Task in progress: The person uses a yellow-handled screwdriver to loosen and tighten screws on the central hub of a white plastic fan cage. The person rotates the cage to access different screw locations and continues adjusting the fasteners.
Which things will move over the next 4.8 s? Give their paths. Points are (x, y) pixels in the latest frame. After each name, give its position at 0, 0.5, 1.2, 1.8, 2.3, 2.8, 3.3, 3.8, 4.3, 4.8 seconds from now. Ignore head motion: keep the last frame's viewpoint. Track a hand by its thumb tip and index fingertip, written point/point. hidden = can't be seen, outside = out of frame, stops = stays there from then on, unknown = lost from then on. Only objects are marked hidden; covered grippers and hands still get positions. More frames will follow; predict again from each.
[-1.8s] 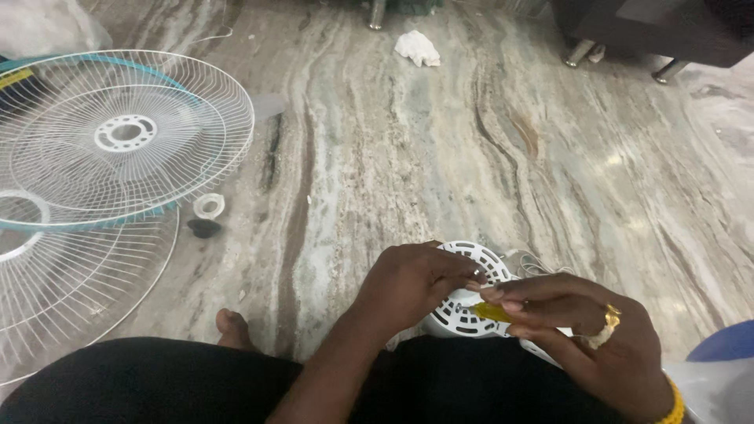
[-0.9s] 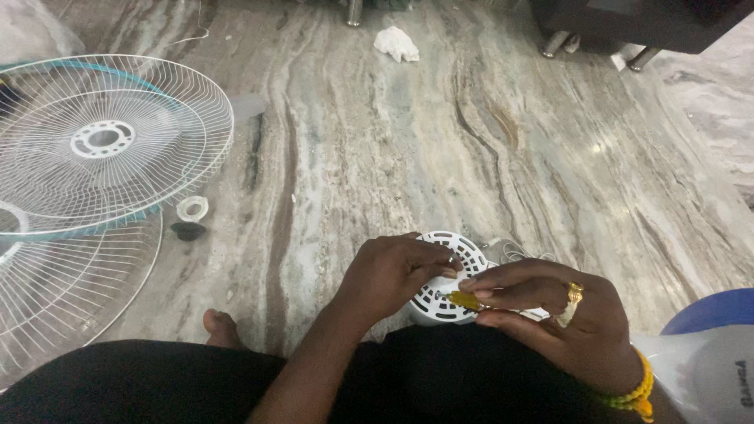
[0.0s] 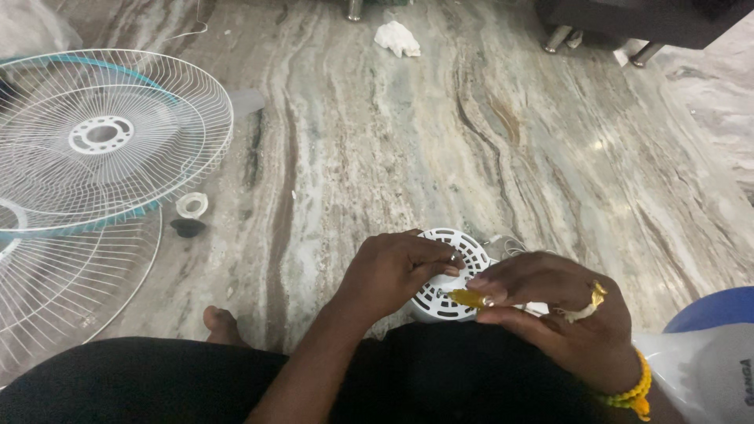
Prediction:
yellow-handled screwdriver: (468, 298) (462, 302) (468, 302) (473, 298) (476, 289) (476, 286) (475, 287) (478, 295) (473, 295) (481, 289)
right hand: (485, 321)/(496, 294) (485, 330)/(481, 317) (485, 333)/(493, 304) (480, 328)/(495, 294) (500, 302)/(506, 281) (497, 300)/(503, 272) (490, 302)/(499, 270) (477, 312)/(508, 283) (510, 300)/(490, 287) (486, 307)/(497, 271)

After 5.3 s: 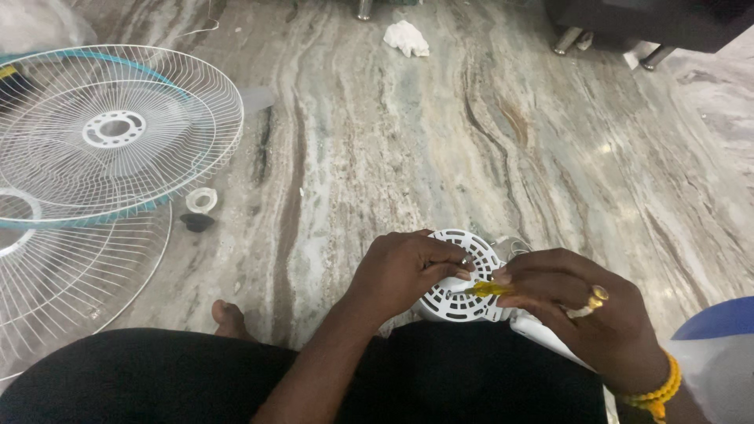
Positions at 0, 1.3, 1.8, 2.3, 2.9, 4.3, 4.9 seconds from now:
yellow-handled screwdriver: (487, 289) (487, 299) (487, 298) (499, 300) (498, 300) (498, 303) (504, 313)
right hand: (507, 307)/(505, 282) (522, 331)/(504, 303) (503, 317)/(493, 282) (502, 312)/(512, 286) (519, 325)/(508, 289) (494, 327)/(506, 297) (519, 333)/(508, 292)

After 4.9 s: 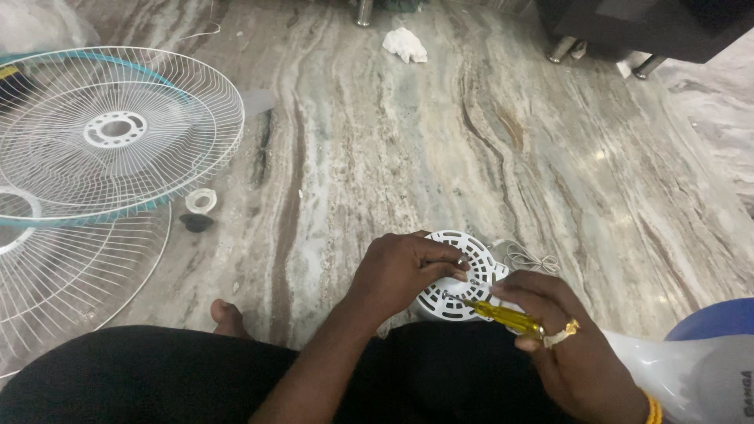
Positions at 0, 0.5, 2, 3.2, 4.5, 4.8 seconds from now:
yellow-handled screwdriver: (500, 314) (494, 301) (494, 301) (497, 286) (500, 303) (493, 312)
right hand: (514, 335)/(503, 294) (521, 321)/(511, 284) (516, 315)/(512, 289) (537, 289)/(512, 268) (519, 324)/(525, 289) (522, 336)/(517, 311)

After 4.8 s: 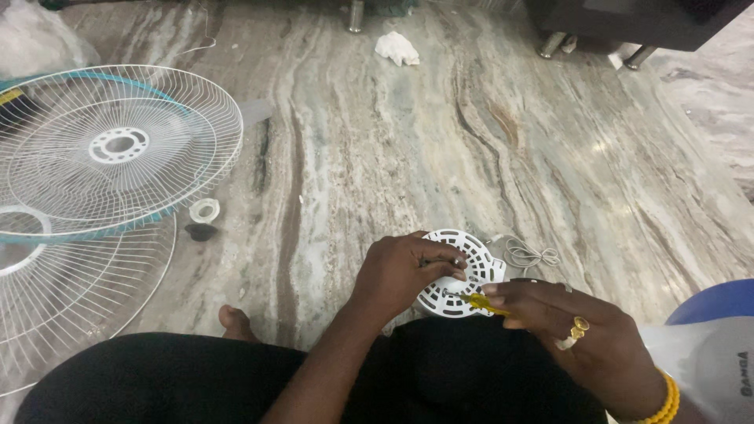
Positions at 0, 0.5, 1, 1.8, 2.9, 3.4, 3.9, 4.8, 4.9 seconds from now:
yellow-handled screwdriver: (483, 304) (495, 283) (508, 296) (501, 284) (474, 218) (487, 230) (493, 248) stops
white fan body with vented motor housing: (455, 273) (455, 273) (457, 271) (458, 269) (469, 266) stops
left hand: (460, 272)/(460, 262) (459, 273)/(460, 264) (461, 271)/(463, 259) (462, 268)/(465, 252) (463, 279)/(447, 263) (463, 279)/(451, 266) (459, 281)/(456, 265) (450, 285)/(456, 264) (449, 287)/(454, 264)
right hand: (513, 326)/(506, 301) (520, 302)/(518, 272) (523, 302)/(538, 291) (502, 304)/(503, 266) (466, 211)/(458, 184) (488, 236)/(482, 200) (493, 256)/(488, 223) (489, 260)/(492, 229) (489, 260)/(492, 229)

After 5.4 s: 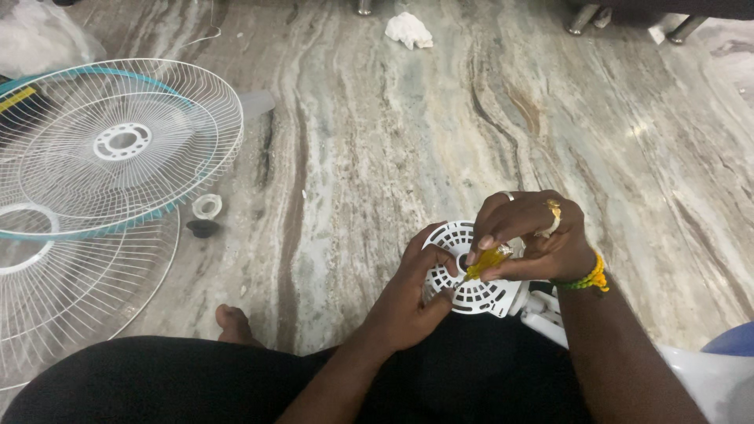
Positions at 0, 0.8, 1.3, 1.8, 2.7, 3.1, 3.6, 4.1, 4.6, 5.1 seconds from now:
yellow-handled screwdriver: (485, 261) (482, 271) (478, 268) (474, 262) (448, 243) (473, 266) (487, 275) (474, 285) (476, 291) (474, 283)
white fan body with vented motor housing: (469, 269) (467, 274) (467, 274) (463, 275) (463, 288) (457, 287) (463, 284) stops
left hand: (450, 296)/(454, 270) (445, 297)/(459, 237) (453, 283)/(458, 253) (455, 280)/(458, 247) (448, 290)/(441, 265) (447, 290)/(448, 253) (455, 312)/(458, 286) (450, 306)/(452, 287) (442, 307)/(457, 287) (444, 289)/(456, 258)
right hand: (485, 278)/(488, 245) (478, 296)/(476, 271) (473, 295)/(466, 267) (475, 287)/(461, 255) (445, 265)/(424, 247) (471, 292)/(450, 268) (471, 312)/(467, 288) (494, 298)/(473, 276) (497, 323)/(490, 289) (481, 309)/(484, 276)

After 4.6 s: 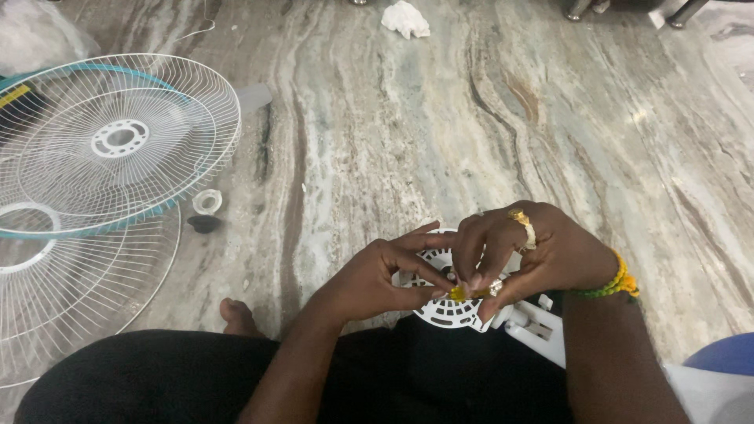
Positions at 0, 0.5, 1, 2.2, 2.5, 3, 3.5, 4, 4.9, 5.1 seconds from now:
yellow-handled screwdriver: (470, 291) (467, 282) (455, 273) (464, 294) (468, 300) (475, 296) (465, 280) (482, 284) (493, 295) (493, 286)
left hand: (438, 306)/(452, 286) (439, 287)/(451, 255) (442, 275)/(461, 245) (434, 266)/(451, 247) (431, 265)/(447, 248) (436, 269)/(452, 251) stops
right hand: (491, 322)/(483, 289) (475, 308)/(478, 275) (474, 275)/(455, 249) (478, 291)/(457, 288) (486, 292)/(469, 287) (497, 295)/(494, 282) (492, 278)/(477, 268) (494, 281)/(490, 274) (497, 315)/(482, 284) (497, 299)/(493, 271)

